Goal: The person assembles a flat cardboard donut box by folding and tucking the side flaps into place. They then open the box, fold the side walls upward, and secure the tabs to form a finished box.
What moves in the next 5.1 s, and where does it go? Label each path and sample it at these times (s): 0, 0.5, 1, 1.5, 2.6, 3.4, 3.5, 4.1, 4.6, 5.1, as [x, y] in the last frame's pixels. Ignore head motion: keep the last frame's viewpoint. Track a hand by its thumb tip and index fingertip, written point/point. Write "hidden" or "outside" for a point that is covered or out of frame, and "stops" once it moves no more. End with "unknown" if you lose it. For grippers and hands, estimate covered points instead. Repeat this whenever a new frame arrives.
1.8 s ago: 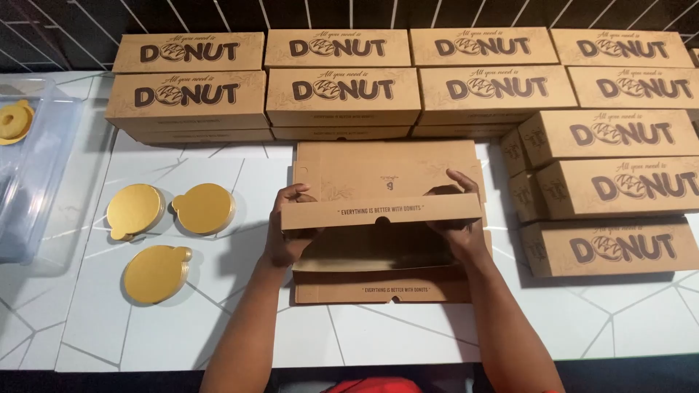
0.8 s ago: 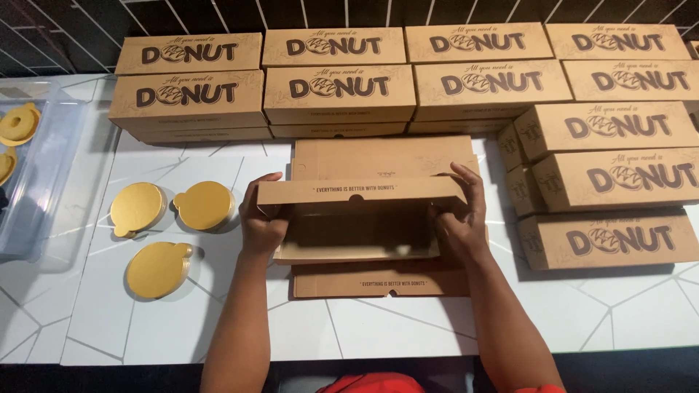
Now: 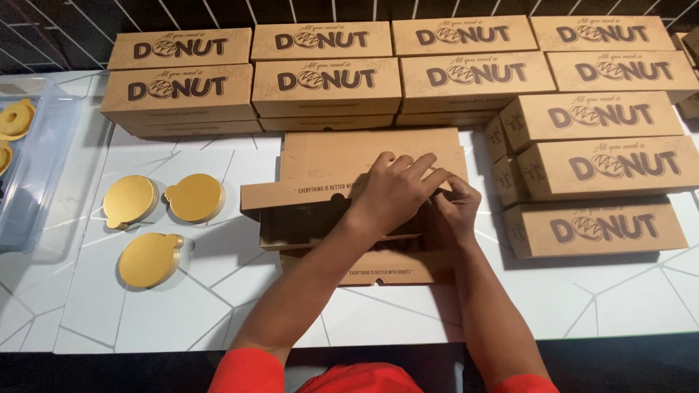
left hand: [424, 178]/[436, 175] [409, 180]/[427, 183] [430, 232]/[421, 227] [409, 203]/[396, 207] [410, 197]/[411, 201] [411, 204]/[413, 209] [410, 202]/[414, 207] [411, 208]/[412, 215] [412, 204]/[412, 210] [422, 194]/[421, 203]
right hand: [432, 189]/[432, 182] [431, 191]/[422, 180] [422, 181]/[421, 178] [424, 198]/[421, 179] [425, 190]/[424, 186] [418, 196]/[422, 191] [417, 196]/[422, 192] [420, 200]/[423, 194] stops

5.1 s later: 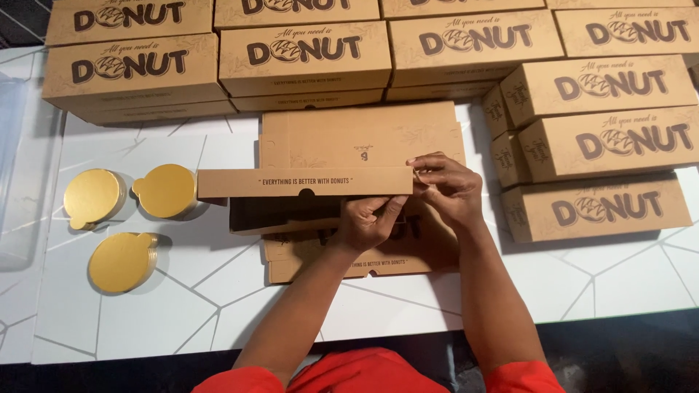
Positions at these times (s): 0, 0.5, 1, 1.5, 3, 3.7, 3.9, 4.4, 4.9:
brown cardboard donut box: [312, 200] [314, 200] [314, 199] [314, 181] [352, 189] stops
left hand: [415, 184]/[415, 193] [399, 189]/[403, 190] [391, 187]/[395, 200] [336, 229]/[358, 225] [254, 199]/[268, 168] [256, 194]/[279, 175] [258, 193]/[278, 172] [260, 198]/[279, 173] [276, 198]/[272, 168]
right hand: [412, 190]/[416, 180] [419, 196]/[421, 183] [406, 201]/[423, 171] [409, 193]/[428, 154] [452, 165]/[434, 141] [453, 171]/[428, 146] [452, 172]/[428, 143] [456, 175]/[428, 147] [452, 180]/[425, 147]

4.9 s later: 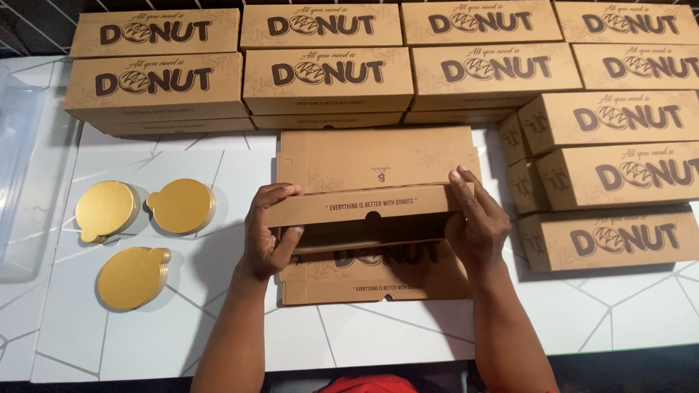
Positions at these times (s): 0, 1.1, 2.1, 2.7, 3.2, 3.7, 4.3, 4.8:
brown cardboard donut box: [369, 217] [369, 221] [368, 220] [369, 217] [375, 218] [380, 216] [375, 210] [375, 202]
left hand: [295, 221]/[293, 191] [297, 209]/[298, 202] [296, 211]/[296, 202] [313, 255]/[295, 181] [311, 259]/[309, 200] [294, 254]/[308, 206] [294, 249]/[306, 198] [291, 242]/[308, 193]
right hand: [471, 208]/[447, 175] [433, 207]/[452, 172] [425, 206]/[447, 175] [439, 236]/[456, 162] [477, 231]/[442, 178] [464, 217]/[451, 173] [455, 247]/[448, 188] [462, 231]/[458, 189]

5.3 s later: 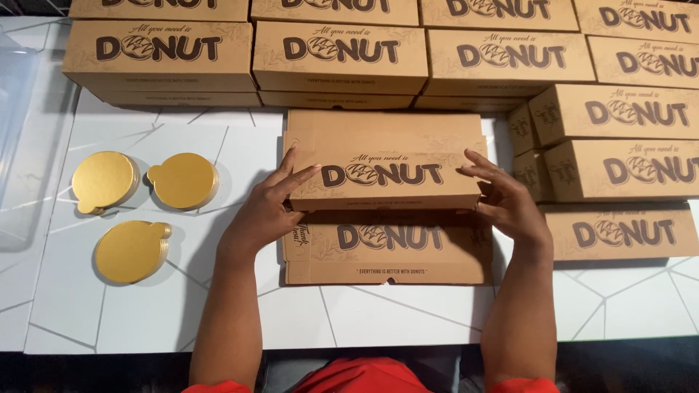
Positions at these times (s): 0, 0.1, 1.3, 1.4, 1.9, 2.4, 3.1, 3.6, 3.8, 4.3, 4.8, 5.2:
left hand: [297, 215]/[319, 168] [296, 214]/[320, 168] [332, 215]/[326, 169] [339, 213]/[327, 167] [339, 210]/[341, 165] [335, 210]/[328, 160] [329, 207]/[325, 159] [325, 207]/[323, 160] [335, 204]/[322, 161] [338, 210]/[285, 135] [325, 206]/[311, 162] [312, 199]/[298, 158]
right hand: [471, 210]/[468, 173] [469, 206]/[467, 169] [450, 221]/[449, 179] [448, 212]/[447, 178] [375, 209]/[381, 162] [411, 207]/[422, 160] [414, 207]/[419, 163] [359, 205]/[364, 165] [415, 197]/[423, 157] [433, 204]/[466, 151] [442, 209]/[485, 143] [464, 211]/[465, 186]

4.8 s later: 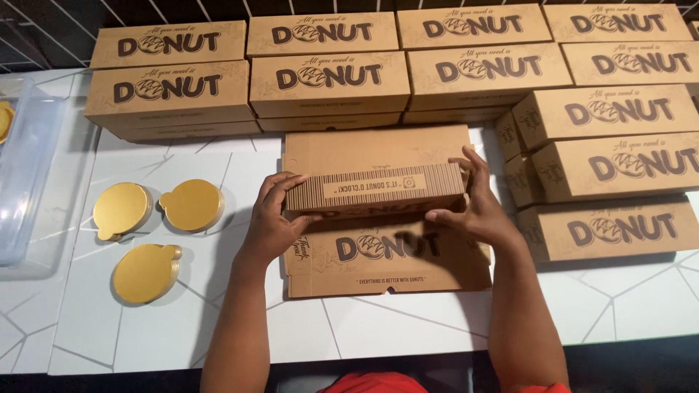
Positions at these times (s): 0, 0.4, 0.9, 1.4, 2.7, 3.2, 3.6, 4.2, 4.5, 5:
brown cardboard donut box: [376, 191] [367, 197] [360, 196] [372, 186] [361, 196] [362, 197] [364, 200] [370, 189] [377, 197] [377, 196]
left hand: [319, 219]/[304, 179] [307, 213]/[291, 176] [292, 205]/[280, 172] [329, 256]/[305, 170] [305, 251]/[306, 191] [305, 253]/[305, 193] [308, 255]/[307, 196] [320, 249]/[311, 186] [335, 246]/[336, 195] [335, 234]/[335, 179]
right hand: [433, 216]/[468, 150] [456, 216]/[454, 192] [452, 211]/[452, 193] [463, 191]/[461, 173] [452, 193]/[462, 182] [455, 195]/[461, 186] [455, 197]/[458, 195] [468, 196]/[469, 154] [419, 213]/[428, 174] [339, 233]/[340, 188]

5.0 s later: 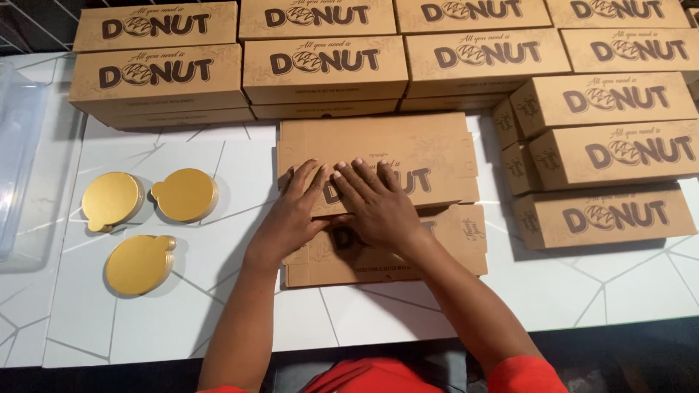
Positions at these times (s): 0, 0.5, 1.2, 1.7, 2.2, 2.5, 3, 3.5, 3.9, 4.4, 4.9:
brown cardboard donut box: [374, 183] [374, 184] [383, 188] [384, 199] [379, 202] [388, 201] [386, 195] [391, 185] [427, 189] [662, 228] [643, 207]
left hand: [331, 222]/[331, 166] [335, 222]/[329, 165] [330, 212]/[292, 150] [345, 231]/[358, 181] [335, 231]/[348, 182] [333, 223]/[322, 182] [340, 225]/[297, 174] [327, 210]/[287, 165] [349, 241]/[309, 174] [348, 291]/[356, 227] [342, 291]/[356, 235]
right hand: [335, 220]/[336, 175] [367, 217]/[374, 168] [420, 203]/[465, 149] [393, 227]/[387, 181] [441, 229]/[458, 181] [444, 227]/[499, 181] [433, 221]/[464, 190] [456, 206]/[500, 175] [468, 214]/[523, 194] outside outside

